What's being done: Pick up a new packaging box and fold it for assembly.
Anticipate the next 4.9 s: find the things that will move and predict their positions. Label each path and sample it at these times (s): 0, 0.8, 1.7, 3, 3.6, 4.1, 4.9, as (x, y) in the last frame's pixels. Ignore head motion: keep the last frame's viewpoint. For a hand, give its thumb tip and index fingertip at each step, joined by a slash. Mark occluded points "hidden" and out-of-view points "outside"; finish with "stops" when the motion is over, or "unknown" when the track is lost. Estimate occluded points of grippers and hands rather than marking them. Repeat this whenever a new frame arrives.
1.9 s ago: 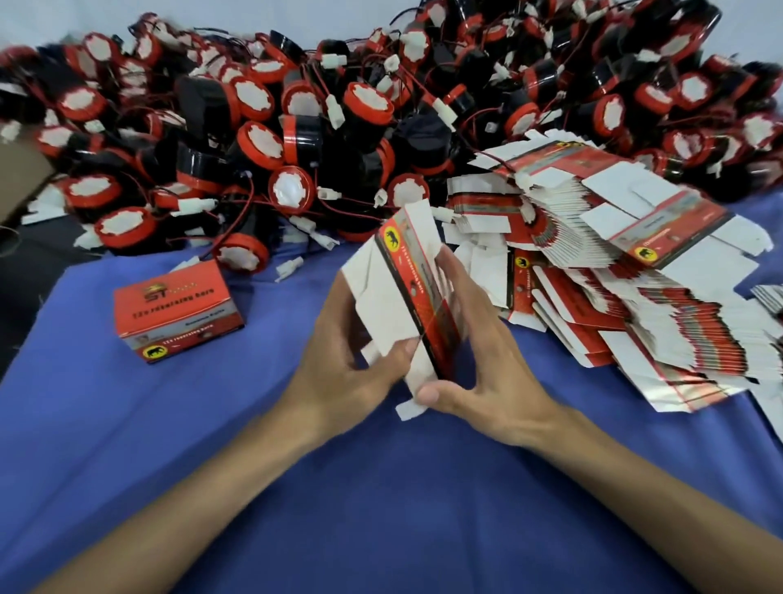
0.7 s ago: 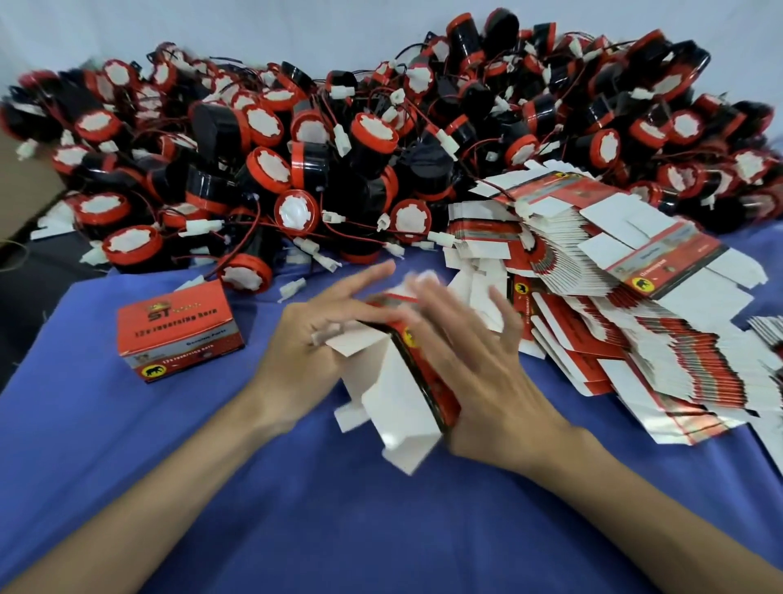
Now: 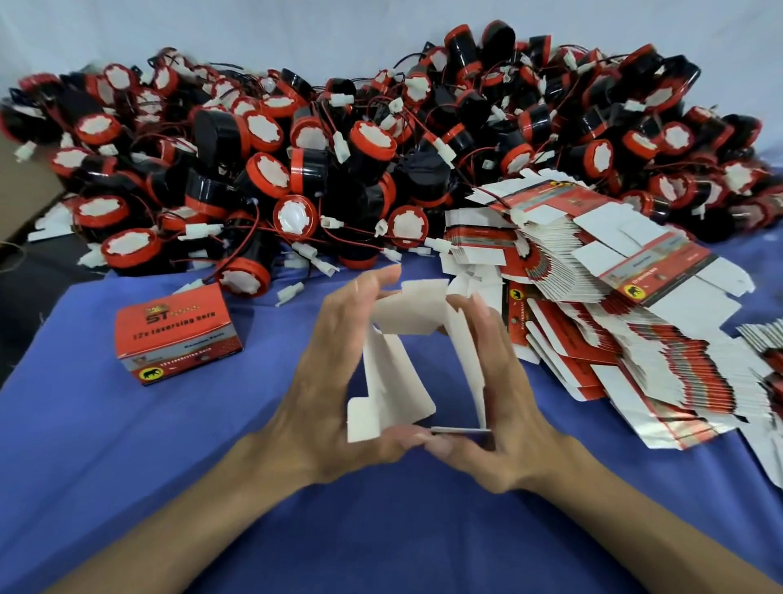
red and white packaging box: (418, 364) (400, 329) (418, 357) (410, 388) (400, 383) (408, 390) (408, 394)
left hand: (432, 396)/(411, 255) (398, 325)/(377, 249) (393, 328)/(361, 250) (366, 315)/(367, 350) (374, 329)/(380, 316) (388, 365)/(419, 325) (380, 360)/(414, 297)
right hand: (422, 411)/(471, 276) (470, 351)/(467, 268) (483, 354)/(492, 304) (499, 363)/(465, 284) (473, 354)/(453, 293) (451, 362)/(391, 340) (439, 360)/(413, 325)

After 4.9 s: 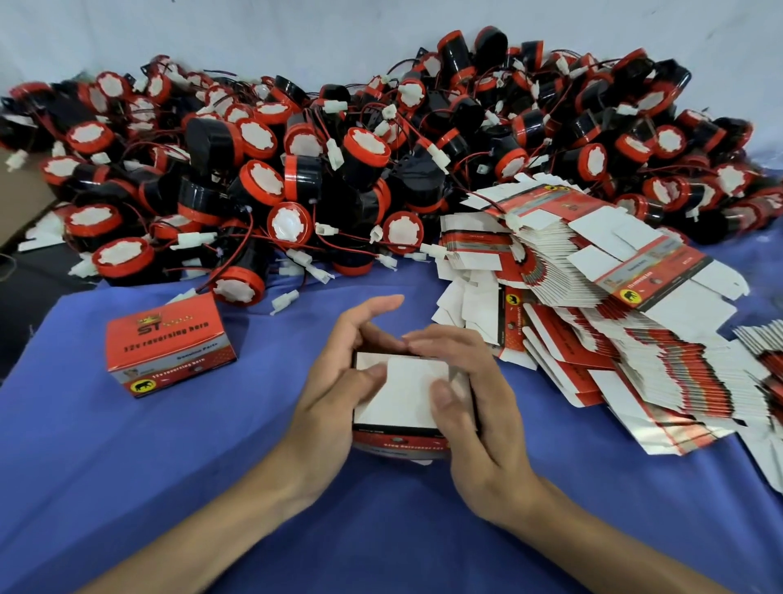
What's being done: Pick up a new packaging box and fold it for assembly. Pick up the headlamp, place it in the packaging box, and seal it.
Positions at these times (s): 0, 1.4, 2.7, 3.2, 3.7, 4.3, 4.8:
red and white packaging box: (404, 404) (405, 358) (375, 335) (349, 335) (347, 334) (334, 307) (323, 318)
red and black wired headlamp: hidden hidden hidden hidden hidden (485, 407) (432, 411)
left hand: (376, 369)/(409, 305) (398, 339)/(398, 303) (368, 327)/(335, 239) (331, 298)/(302, 231) (379, 394)/(329, 246) (373, 328)/(278, 233) (461, 445)/(454, 362)
right hand: (435, 370)/(409, 334) (419, 369)/(462, 283) (367, 401)/(312, 309) (401, 233)/(408, 215) (399, 235)/(410, 264) (569, 263)/(532, 279) (524, 301)/(485, 263)

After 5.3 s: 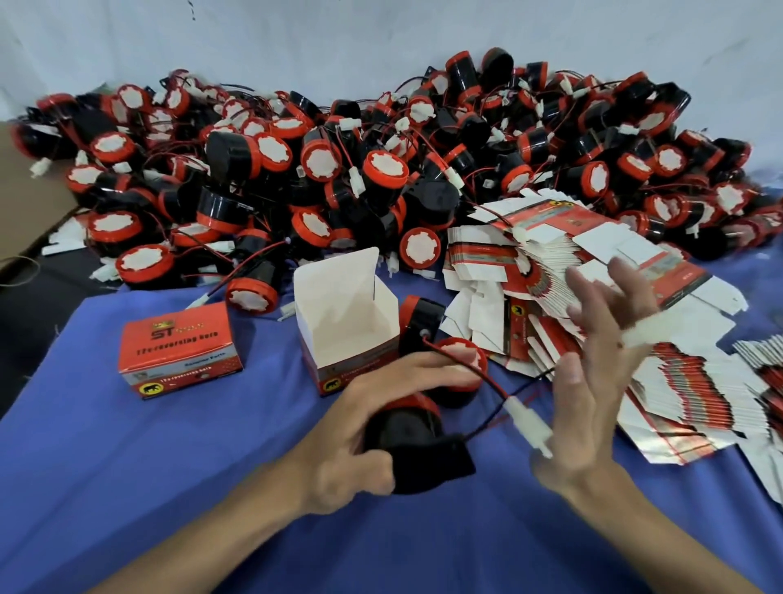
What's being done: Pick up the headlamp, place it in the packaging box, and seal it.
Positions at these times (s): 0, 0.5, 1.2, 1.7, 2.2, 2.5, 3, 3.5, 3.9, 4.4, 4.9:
red and white packaging box: (349, 328) (349, 328) (349, 328) (349, 328) (349, 328) (349, 328) (349, 328) (349, 328) (349, 328) (359, 352) (361, 351)
red and black wired headlamp: (414, 443) (415, 409) (407, 397) (419, 407) (423, 372) (393, 342) (414, 374) (423, 378) (364, 280) (365, 310) (362, 344)
red and black wired headlamp: (421, 321) (421, 321) (432, 301) stops
left hand: (438, 452)/(474, 401) (424, 434)/(422, 296) (434, 408)/(438, 344) (415, 406)/(413, 331) (456, 394)/(441, 330) (449, 376)/(389, 308) (451, 404)/(415, 326) (448, 425)/(420, 325) (301, 288)/(323, 250) (320, 318)/(307, 320) (327, 340)/(319, 329)
right hand: (561, 336)/(559, 270) (482, 373)/(446, 326) (511, 333)/(496, 295) (426, 460)/(415, 336) (451, 383)/(424, 334) (472, 348)/(459, 319) (449, 369)/(432, 329) (423, 416)/(424, 303) (369, 304)/(360, 248) (373, 328)/(370, 275) (365, 363)/(360, 323)

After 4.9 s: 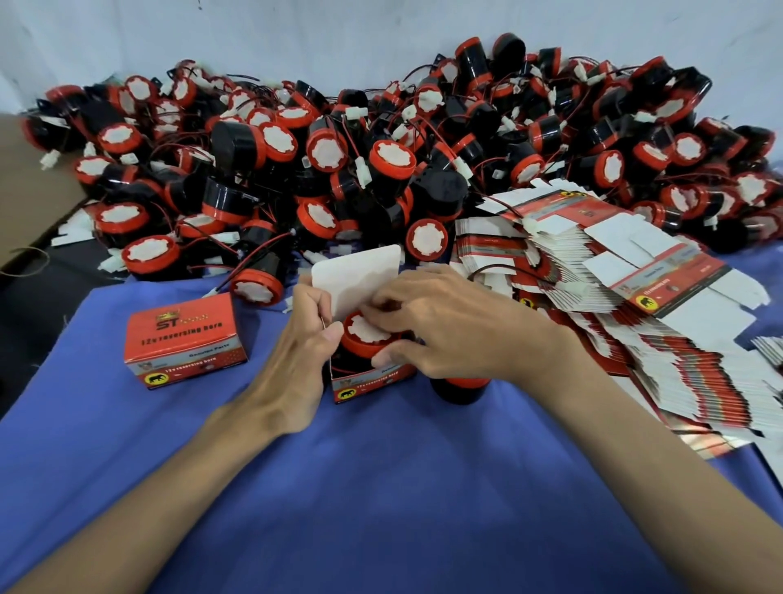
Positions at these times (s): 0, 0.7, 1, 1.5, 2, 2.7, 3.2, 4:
red and white packaging box: (365, 343) (368, 331) (377, 336) (382, 352) (384, 357) (382, 359) (384, 362) (378, 361)
left hand: (330, 332)/(323, 321) (351, 308)/(362, 307) (372, 323)/(401, 301) (401, 344)/(396, 297) (385, 341)/(399, 305) (368, 351)/(392, 307) (388, 364)/(409, 322) (397, 369)/(410, 323)
right hand: (369, 356)/(365, 316) (383, 378)/(375, 321) (427, 354)/(417, 306) (406, 340)/(398, 284) (411, 343)/(411, 308) (427, 354)/(418, 328) (418, 347)/(417, 346) (407, 352)/(401, 344)

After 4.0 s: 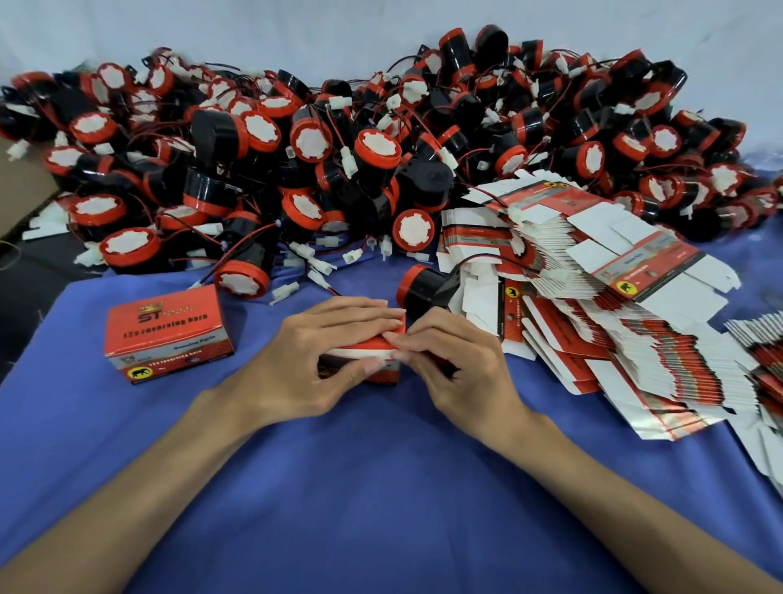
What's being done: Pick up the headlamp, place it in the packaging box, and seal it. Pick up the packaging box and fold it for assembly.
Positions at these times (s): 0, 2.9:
red and white packaging box: (367, 349) (189, 316)
red and white packaging box: (650, 265) (374, 301)
right hand: (396, 340)/(389, 332) (374, 387)/(424, 271)

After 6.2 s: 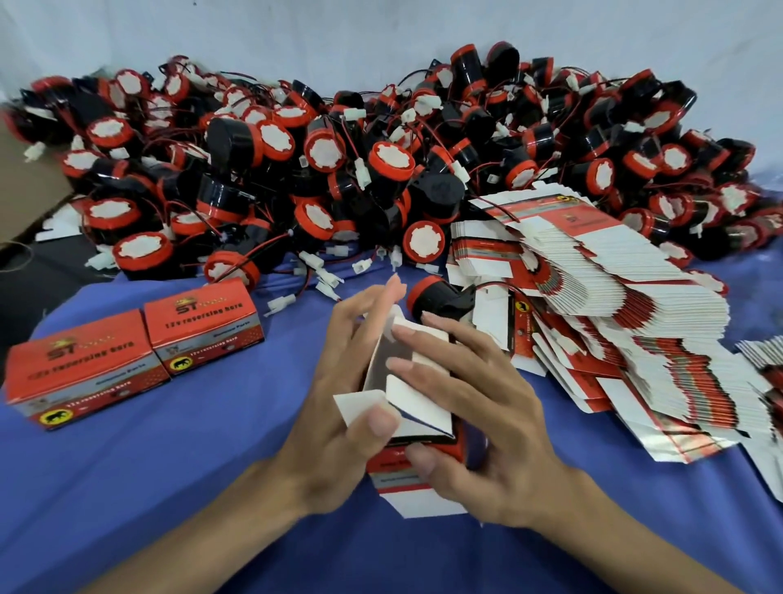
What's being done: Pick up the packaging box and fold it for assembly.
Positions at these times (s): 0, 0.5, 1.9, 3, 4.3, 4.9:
red and white packaging box: (410, 410) (438, 372) (407, 362) (408, 380) (398, 389) (408, 381)
right hand: (407, 415)/(398, 345) (432, 371)/(440, 320) (442, 342)/(456, 327) (440, 365)/(441, 355) (429, 368)/(398, 372) (414, 383)/(413, 346)

